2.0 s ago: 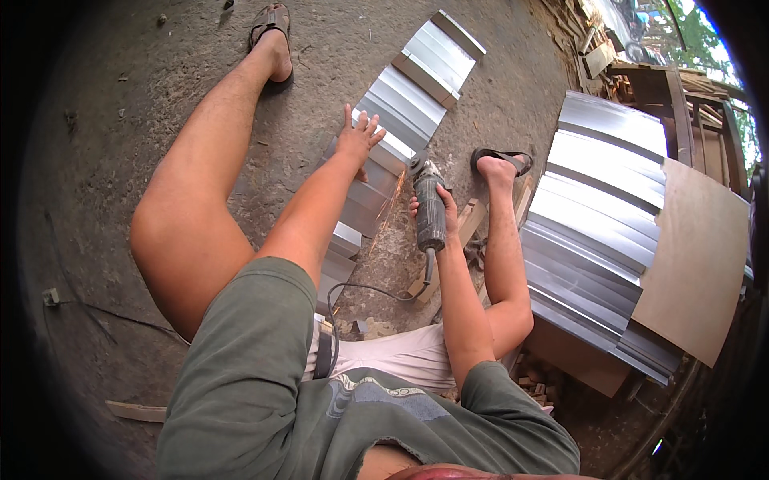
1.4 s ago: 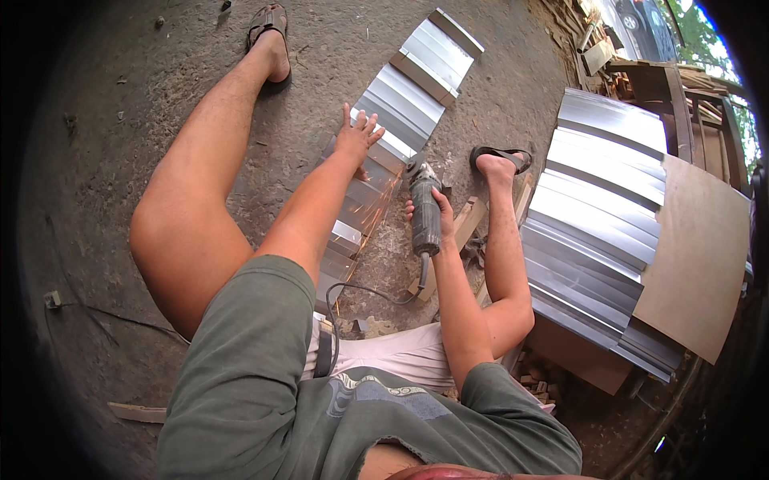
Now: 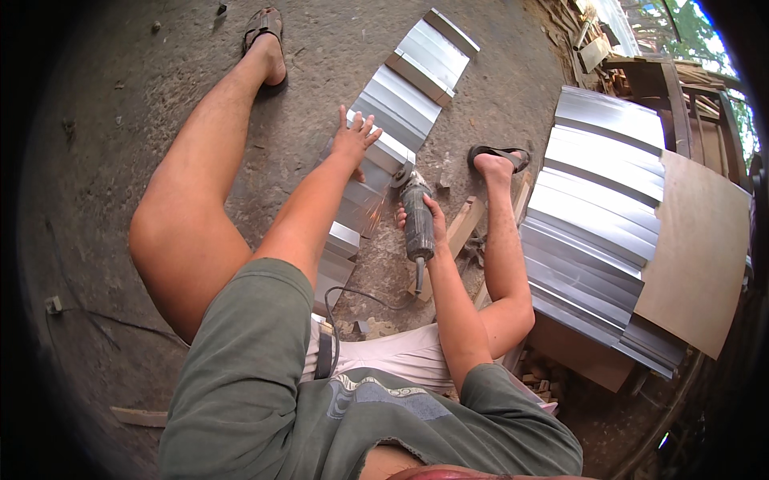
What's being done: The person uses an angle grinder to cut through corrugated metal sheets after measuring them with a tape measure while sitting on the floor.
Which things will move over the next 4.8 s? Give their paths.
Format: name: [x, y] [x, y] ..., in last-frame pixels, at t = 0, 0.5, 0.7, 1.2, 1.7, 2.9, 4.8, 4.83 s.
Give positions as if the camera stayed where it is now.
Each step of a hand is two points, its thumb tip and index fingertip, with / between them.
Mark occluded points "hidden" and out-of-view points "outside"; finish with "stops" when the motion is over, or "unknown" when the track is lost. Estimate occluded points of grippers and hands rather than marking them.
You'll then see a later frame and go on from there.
corded angle grinder: [417, 216] [445, 232] [430, 226] [425, 221] [425, 219] [425, 215] [421, 182] [421, 183]
narrow corrugated metal strip: hidden [379, 160] [380, 157] [380, 162] hidden hidden [353, 176] [353, 176]
right hand: [427, 196]/[404, 203] [432, 229]/[441, 221] [417, 225]/[431, 214] [412, 219]/[424, 213] [415, 217]/[423, 214] [412, 211]/[420, 209] [427, 200]/[433, 170] [427, 200]/[432, 170]

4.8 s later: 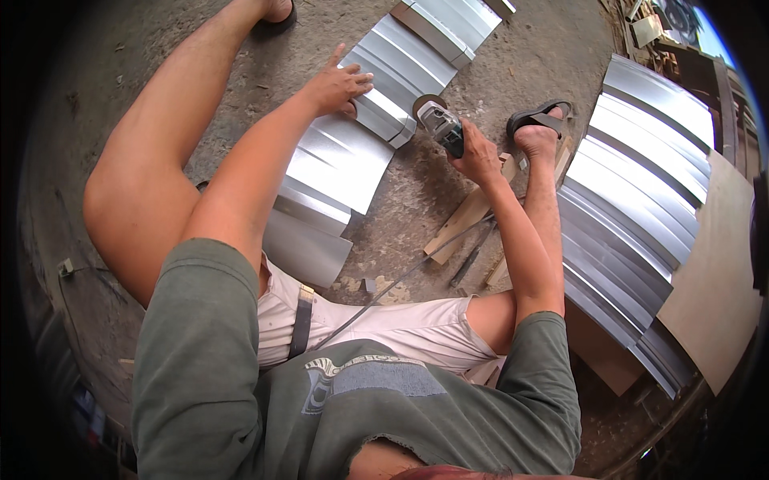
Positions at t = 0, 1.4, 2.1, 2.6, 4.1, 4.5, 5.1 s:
corded angle grinder: [447, 132] [444, 132] [442, 130] [441, 130] [438, 171] [434, 164] [432, 162]
left hand: [348, 115]/[370, 85] [348, 113]/[368, 85] [349, 113]/[369, 85] [349, 111]/[370, 83] [356, 119]/[369, 83] [360, 121]/[374, 86] [365, 120]/[376, 87]
right hand: [453, 152]/[461, 119] [448, 153]/[459, 119] [444, 149]/[455, 116] [444, 149]/[455, 115] [463, 142]/[431, 145] [451, 135]/[420, 142] [449, 135]/[419, 142]

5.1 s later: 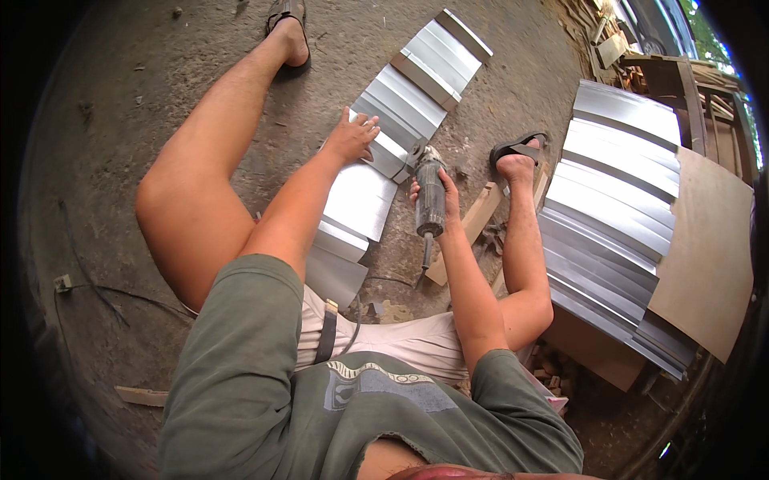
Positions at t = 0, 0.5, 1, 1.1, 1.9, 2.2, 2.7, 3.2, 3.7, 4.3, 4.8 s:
corded angle grinder: [429, 193] [430, 194] [427, 194] [424, 195] [493, 217] [509, 233] [519, 235] [516, 235] [532, 235] [546, 254] [492, 217]
narrow corrugated metal strip: [375, 152] [373, 154] [375, 156] [373, 155] [381, 126] [380, 120] [380, 120] [374, 121] [429, 80] [389, 14] [270, 116]
left hand: [368, 159]/[377, 129] [369, 158]/[377, 128] [370, 159]/[378, 128] [370, 158]/[377, 128] [374, 147]/[369, 110] [350, 154]/[333, 126] [315, 149]/[287, 147] [317, 143]/[303, 146] [405, 50]/[388, 49] outside [208, 89]/[189, 76]
right hand: [442, 169]/[416, 177] [442, 169]/[416, 177] [439, 171]/[414, 179] [439, 172]/[414, 180] [529, 218]/[496, 196] [547, 232]/[517, 210] [552, 236]/[525, 216] [549, 232]/[524, 212] [564, 242]/[543, 217] [580, 258]/[565, 231] [529, 212]/[491, 195]

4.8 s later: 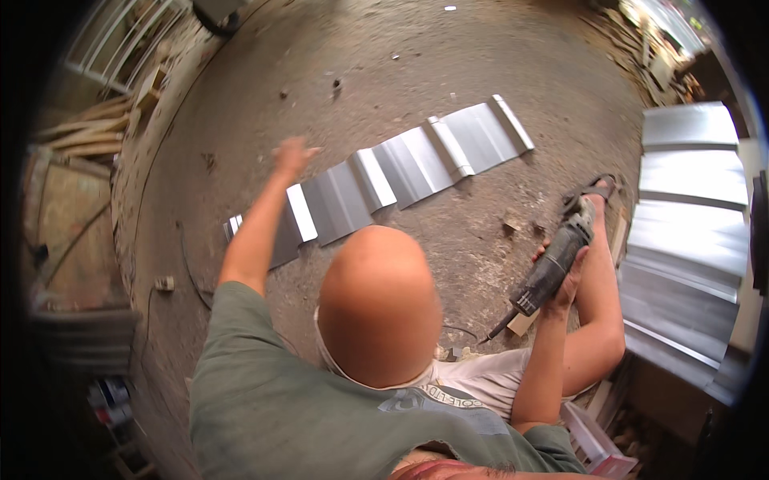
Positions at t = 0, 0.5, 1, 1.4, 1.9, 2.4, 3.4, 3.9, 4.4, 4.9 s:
corded angle grinder: [556, 258] [554, 251] [533, 255] [525, 252] [516, 257] [475, 268] [454, 269] [454, 264] [457, 263] [458, 258]
narrow corrugated metal strip: [375, 180] [380, 183] [383, 179] [382, 178] [373, 193] [369, 206] [367, 210] [367, 207] [368, 208] hidden
left hand: [322, 155]/[306, 143] [425, 217]/[425, 186] [395, 229]/[403, 205] [385, 209]/[395, 191] [379, 223]/[382, 210] [416, 232]/[417, 186] [412, 240]/[422, 189] stops
right hand: [589, 249]/[555, 237] [578, 243]/[551, 229] [560, 241]/[527, 236] [557, 228]/[517, 238] [522, 245]/[508, 247] [461, 264]/[472, 259] [440, 269]/[460, 258] [438, 267]/[460, 255] [441, 266]/[461, 255] [443, 262]/[459, 253]

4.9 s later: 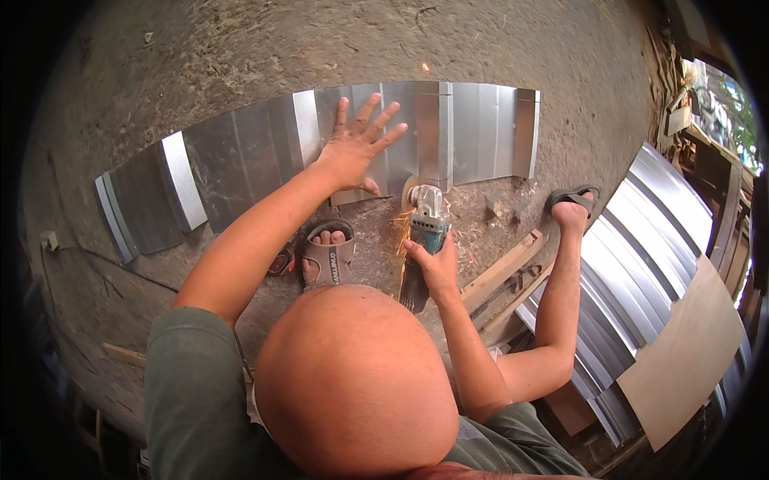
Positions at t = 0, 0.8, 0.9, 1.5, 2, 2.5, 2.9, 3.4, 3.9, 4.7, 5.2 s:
corded angle grinder: [425, 240] [426, 236] [427, 236] [498, 220] [469, 208] [469, 206] [466, 207] [465, 207] [465, 210] [472, 208] [470, 207]
right hand: [407, 243]/[425, 227] [411, 237]/[424, 226] [412, 240]/[425, 227] [483, 236]/[511, 219] [457, 226]/[486, 204] stops

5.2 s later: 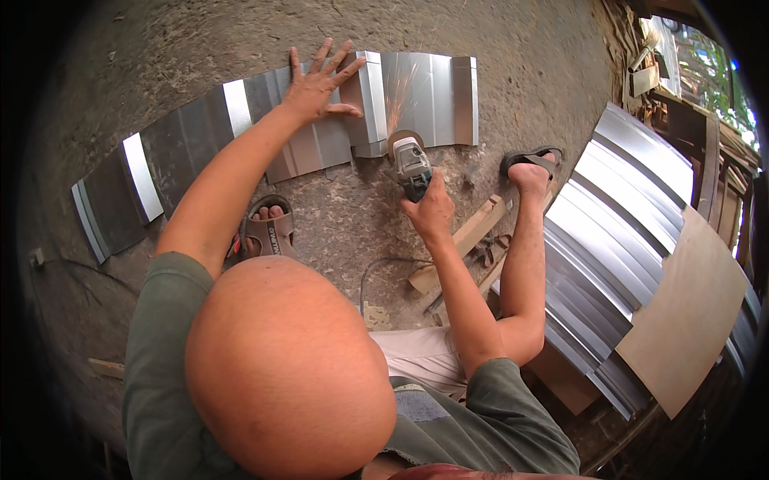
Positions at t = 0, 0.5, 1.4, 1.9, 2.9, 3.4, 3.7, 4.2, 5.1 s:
corded angle grinder: [413, 174] [411, 172] [475, 236] [479, 247] [416, 93] [403, 83] [403, 84] [401, 81] [399, 76]
right hand: [404, 198]/[432, 168] [403, 199]/[431, 166] [511, 224]/[480, 214] [522, 236]/[491, 221] [402, 112]/[430, 91] [388, 99]/[415, 81] [390, 101]/[417, 80] [389, 99]/[417, 77] [386, 96]/[415, 76]

